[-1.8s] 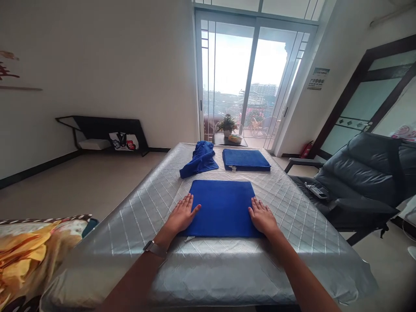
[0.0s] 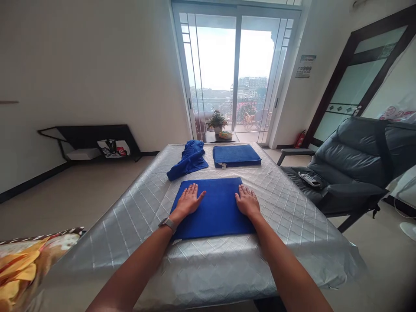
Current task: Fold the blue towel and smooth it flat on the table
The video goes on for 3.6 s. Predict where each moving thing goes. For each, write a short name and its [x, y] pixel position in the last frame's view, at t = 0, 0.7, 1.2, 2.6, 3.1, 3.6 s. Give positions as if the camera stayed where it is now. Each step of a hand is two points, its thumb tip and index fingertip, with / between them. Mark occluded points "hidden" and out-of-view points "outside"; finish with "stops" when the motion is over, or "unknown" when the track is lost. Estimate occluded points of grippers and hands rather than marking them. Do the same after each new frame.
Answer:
left hand: [205, 193]/[198, 185] [198, 193]/[189, 186] [193, 187]/[185, 179] [202, 186]/[194, 180] [198, 185]/[189, 180] [197, 185]/[189, 179]
right hand: [236, 194]/[240, 186] [233, 185]/[237, 178] [234, 185]/[238, 178] [235, 185]/[239, 178] stops

